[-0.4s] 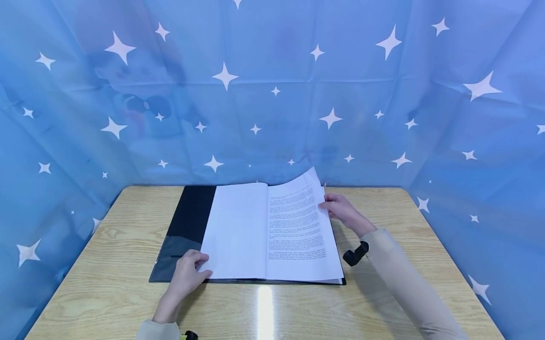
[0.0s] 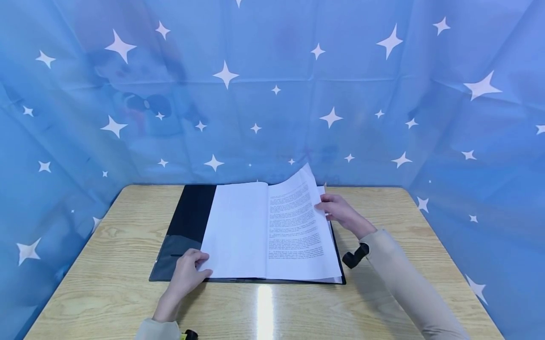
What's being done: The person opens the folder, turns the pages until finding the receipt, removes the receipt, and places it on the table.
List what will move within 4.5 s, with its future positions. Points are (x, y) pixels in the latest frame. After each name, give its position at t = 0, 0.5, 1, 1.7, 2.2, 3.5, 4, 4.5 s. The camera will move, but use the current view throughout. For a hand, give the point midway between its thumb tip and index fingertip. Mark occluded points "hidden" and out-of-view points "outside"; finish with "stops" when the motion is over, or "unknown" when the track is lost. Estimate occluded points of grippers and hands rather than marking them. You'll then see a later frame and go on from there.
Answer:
white printed page: (296, 226) (294, 225) (291, 223) (282, 221) (274, 221) (252, 228) (246, 229) (242, 232)
right hand: (321, 205) (317, 209) (309, 209) (290, 207) (278, 203) (247, 202) (240, 206) (235, 207)

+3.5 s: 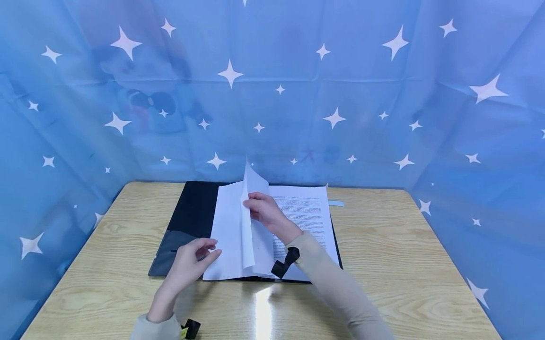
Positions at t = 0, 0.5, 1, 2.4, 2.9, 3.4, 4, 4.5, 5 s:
white printed page: (254, 227) (248, 228) (244, 231) stops
left hand: (225, 249) (237, 245) (235, 250) (218, 257) (215, 258) (214, 259) (214, 261) (213, 266) (214, 266)
right hand: (249, 201) (242, 205) (238, 206) (235, 208) (246, 208) (256, 207) (273, 206) (297, 199) (313, 194)

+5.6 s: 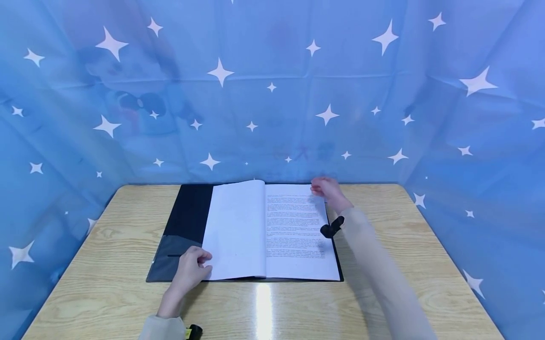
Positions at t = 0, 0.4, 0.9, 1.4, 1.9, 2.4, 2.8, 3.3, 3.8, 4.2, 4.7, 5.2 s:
white printed page: (299, 230) (299, 230) (299, 230) (298, 229) (298, 229) (298, 228) (298, 227) (298, 227) (297, 226) (297, 225) (296, 223) (294, 220)
right hand: (320, 181) (327, 180) (329, 176) (327, 177) (325, 184) (326, 188) (324, 192) (325, 197) (322, 201) (320, 205) (317, 203) (311, 201)

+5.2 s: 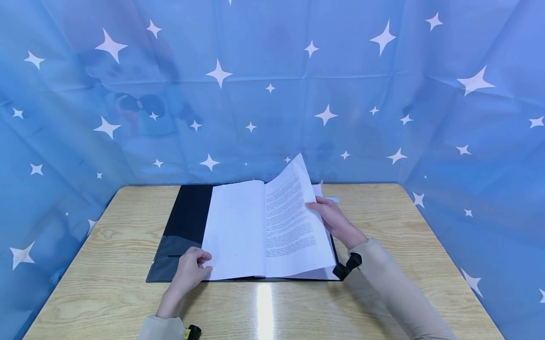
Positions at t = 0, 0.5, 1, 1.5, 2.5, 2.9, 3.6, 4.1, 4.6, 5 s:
white printed page: (293, 220) (287, 217) (280, 215) (272, 214) (250, 220) (242, 224) (237, 230) stops
left hand: (217, 265) (217, 264) (217, 264) (218, 264) (218, 262) (220, 260) (222, 251) (220, 255) (217, 255) (215, 255)
right hand: (310, 201) (297, 197) (286, 192) (275, 194) (249, 203) (242, 207) (234, 211) (231, 213) (230, 211) (232, 208)

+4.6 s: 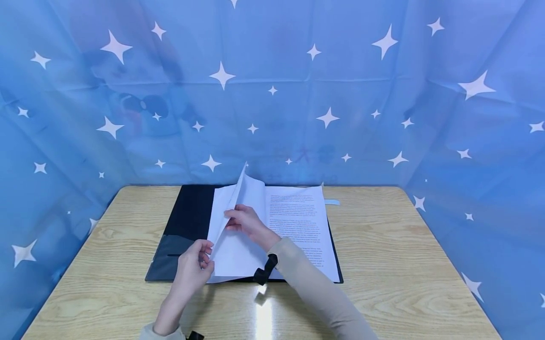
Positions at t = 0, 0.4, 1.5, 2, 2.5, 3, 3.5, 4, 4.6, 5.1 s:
right hand: (231, 212) (233, 208) (252, 208) (262, 207) (275, 206) (290, 204) (308, 194) (323, 185) (331, 182) (332, 181)

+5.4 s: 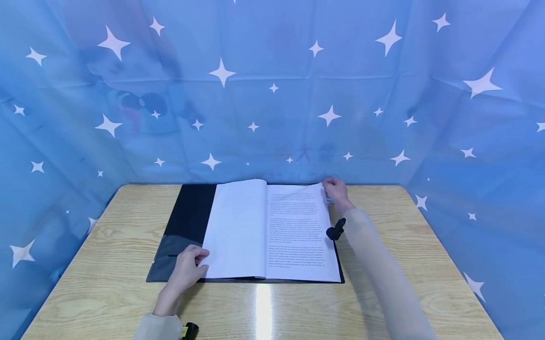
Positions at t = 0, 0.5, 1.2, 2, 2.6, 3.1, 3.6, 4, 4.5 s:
white printed page: (300, 231) (300, 228) (301, 225) (300, 224) (299, 221) (293, 217) (285, 214) (277, 213) (265, 215)
right hand: (332, 181) (330, 184) (327, 187) (327, 193) (323, 196) (310, 192) (296, 189) (285, 188) (270, 190)

